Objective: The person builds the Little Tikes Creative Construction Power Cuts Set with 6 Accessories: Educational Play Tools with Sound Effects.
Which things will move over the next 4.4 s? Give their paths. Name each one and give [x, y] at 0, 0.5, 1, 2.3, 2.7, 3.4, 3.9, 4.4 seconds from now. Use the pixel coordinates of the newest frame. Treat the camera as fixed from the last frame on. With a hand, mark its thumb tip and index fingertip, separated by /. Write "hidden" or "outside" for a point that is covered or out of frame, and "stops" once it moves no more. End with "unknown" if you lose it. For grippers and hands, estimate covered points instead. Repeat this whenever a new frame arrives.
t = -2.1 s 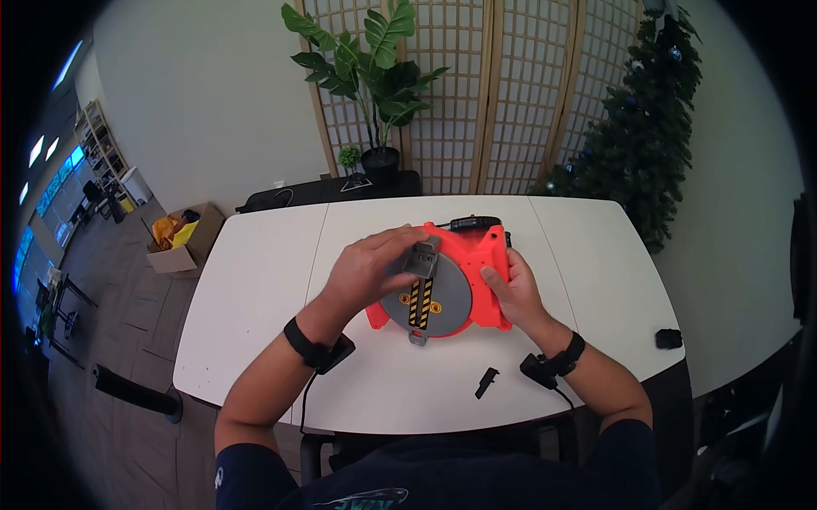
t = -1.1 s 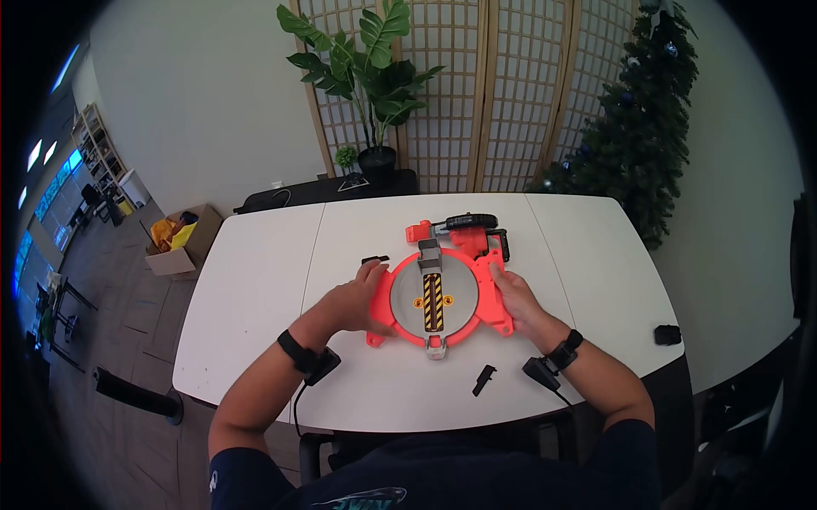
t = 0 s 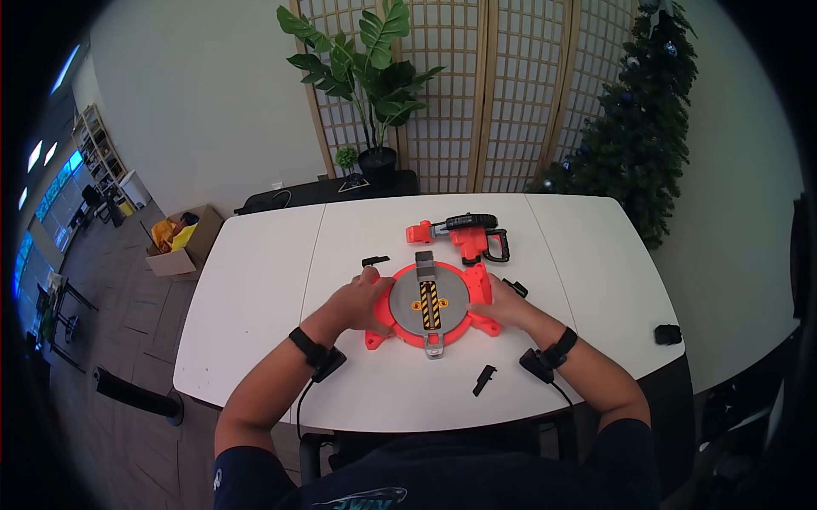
right hand: [467, 303]/[470, 274] [471, 321]/[463, 266] [468, 320]/[459, 272] [467, 321]/[459, 271] [466, 322]/[459, 271] [467, 322]/[458, 271] [467, 323]/[459, 270] [466, 322]/[454, 284]

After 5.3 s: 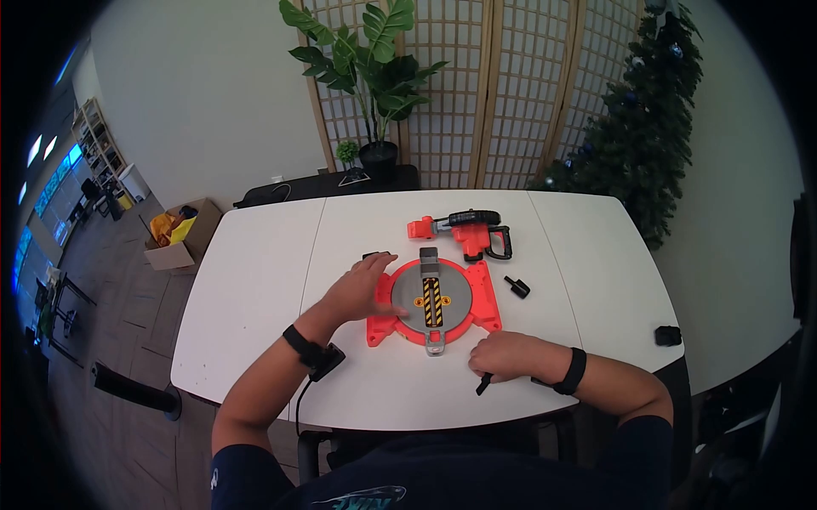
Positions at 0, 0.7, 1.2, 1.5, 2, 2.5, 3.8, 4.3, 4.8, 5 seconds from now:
flat black fence piece: [485, 380] [446, 288] [442, 283] [465, 271] [476, 267] [468, 279] stops
left hand: [403, 315]/[393, 255] [422, 289]/[421, 271] [430, 280]/[427, 274] [407, 307]/[402, 269] [385, 336]/[386, 268] [386, 335]/[388, 268] [374, 333]/[388, 267] [372, 263]/[370, 251] stops
right hand: [493, 369]/[488, 369] [457, 295]/[451, 290] [453, 286]/[449, 280] [478, 270]/[475, 264] [486, 267]/[484, 263] [478, 275]/[476, 270] [482, 278]/[479, 277] stops

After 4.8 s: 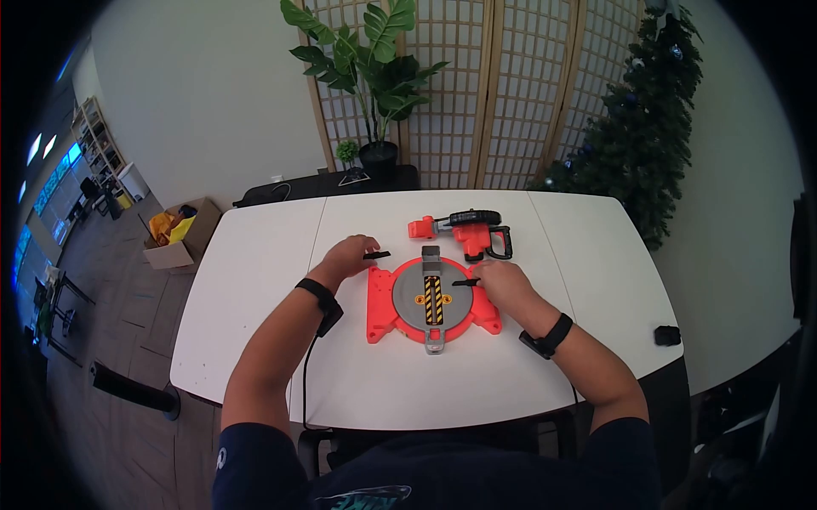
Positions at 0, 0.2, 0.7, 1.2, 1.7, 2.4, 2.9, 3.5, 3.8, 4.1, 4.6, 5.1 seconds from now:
flat black fence piece: [377, 255] [373, 256] [373, 251] [393, 280] [394, 285] stops
left hand: [372, 261]/[376, 246] [371, 262]/[371, 247] [373, 255]/[366, 251] [386, 278]/[389, 273] [388, 281]/[391, 276] [389, 285]/[388, 278] [389, 288]/[387, 283] [388, 289]/[388, 281] [389, 289]/[385, 283] [389, 310]/[390, 269] [389, 332]/[387, 268] [388, 333]/[388, 267]

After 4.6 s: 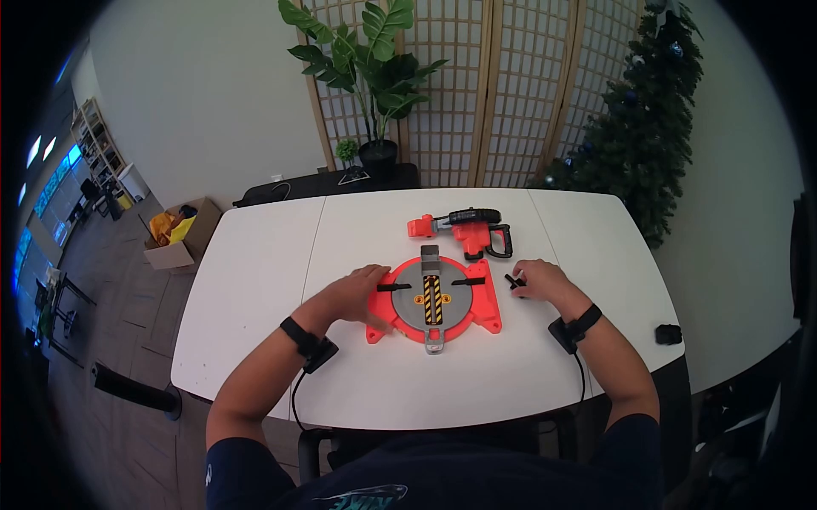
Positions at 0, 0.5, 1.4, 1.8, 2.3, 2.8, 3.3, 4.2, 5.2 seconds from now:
orange and black toy saw arm with blade: [468, 228] [468, 228] [472, 223] [471, 217] [481, 207] [465, 235] [461, 251] [448, 242] [439, 214]
left hand: [388, 331]/[385, 267] [387, 333]/[386, 266] [387, 332]/[386, 267] [389, 329]/[387, 269] [390, 324]/[386, 265] [405, 280]/[396, 245] [413, 264]/[406, 249] [417, 254]/[407, 238] [423, 248]/[417, 222]
right hand: [515, 293]/[517, 271] [514, 253]/[522, 237] [501, 211]/[502, 226] [505, 200]/[504, 213] [522, 193]/[519, 204] [510, 210]/[515, 221] [510, 249]/[517, 241] [469, 240]/[483, 210] [442, 200]/[459, 173]

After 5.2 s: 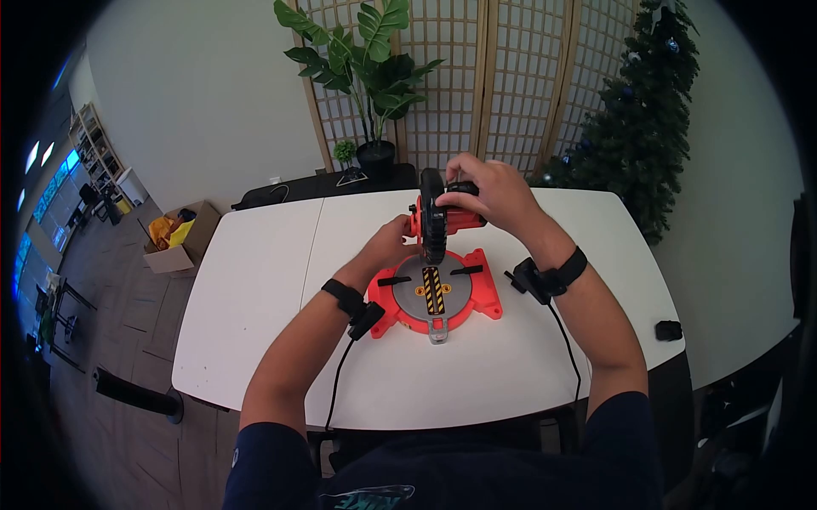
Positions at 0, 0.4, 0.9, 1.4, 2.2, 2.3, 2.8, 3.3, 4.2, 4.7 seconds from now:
orange and black toy saw arm with blade: [438, 214] [437, 219] [436, 224] [436, 233] [438, 241] [438, 241] [437, 241] [435, 240] [435, 244] [438, 261]
left hand: [423, 248]/[416, 222] [435, 254]/[438, 217] [433, 258]/[440, 223] [429, 252]/[436, 228] [426, 250]/[431, 229] [426, 249]/[431, 229] [429, 252]/[431, 226] [419, 254]/[410, 228] [413, 259]/[418, 235] [400, 269]/[416, 235]
right hand: [440, 200]/[457, 173] [438, 203]/[454, 180] [434, 206]/[453, 197] [437, 221]/[457, 210] [441, 235]/[460, 222] [441, 236]/[459, 223] [441, 240]/[458, 225] [448, 245]/[456, 224] [449, 244]/[456, 230] [455, 284]/[476, 263]

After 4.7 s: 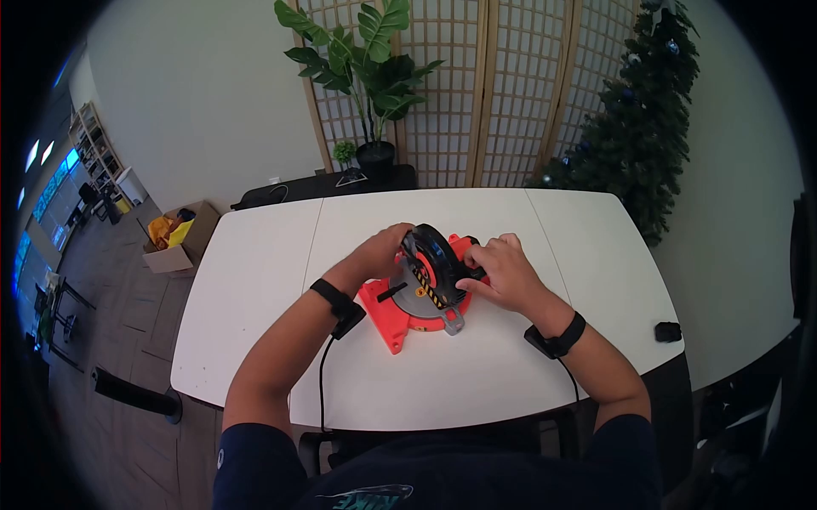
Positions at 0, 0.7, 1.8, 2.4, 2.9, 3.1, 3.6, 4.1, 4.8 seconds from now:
orange and gray toy miter saw base: [428, 284] [428, 284] [428, 284] [429, 280] [428, 268] stops
orange and black toy saw arm with blade: [437, 263] [440, 271] [441, 266] [434, 234] [433, 224] [433, 224] [435, 227] [435, 227] [432, 219]
flat black fence piece: [392, 291] [392, 291] [395, 290] [396, 280] [392, 266] stops
black knob with peg: [515, 282] [515, 282] [515, 282] [515, 282] [515, 282] [515, 282] [515, 282] [514, 281] [463, 320]
left hand: [399, 270]/[415, 237] [392, 262]/[416, 227] [412, 326]/[382, 282] [405, 320]/[385, 267] [399, 308]/[385, 250] [396, 309]/[378, 249] [391, 308]/[377, 249] [390, 304]/[377, 247] [388, 298]/[378, 246]
right hand: [455, 285]/[475, 264] [456, 312]/[479, 287] [472, 291]/[478, 268] [460, 226]/[464, 212] [461, 212]/[462, 200] [464, 216]/[464, 200] [507, 237]/[513, 232] [513, 292]/[516, 276] [463, 314]/[459, 314]

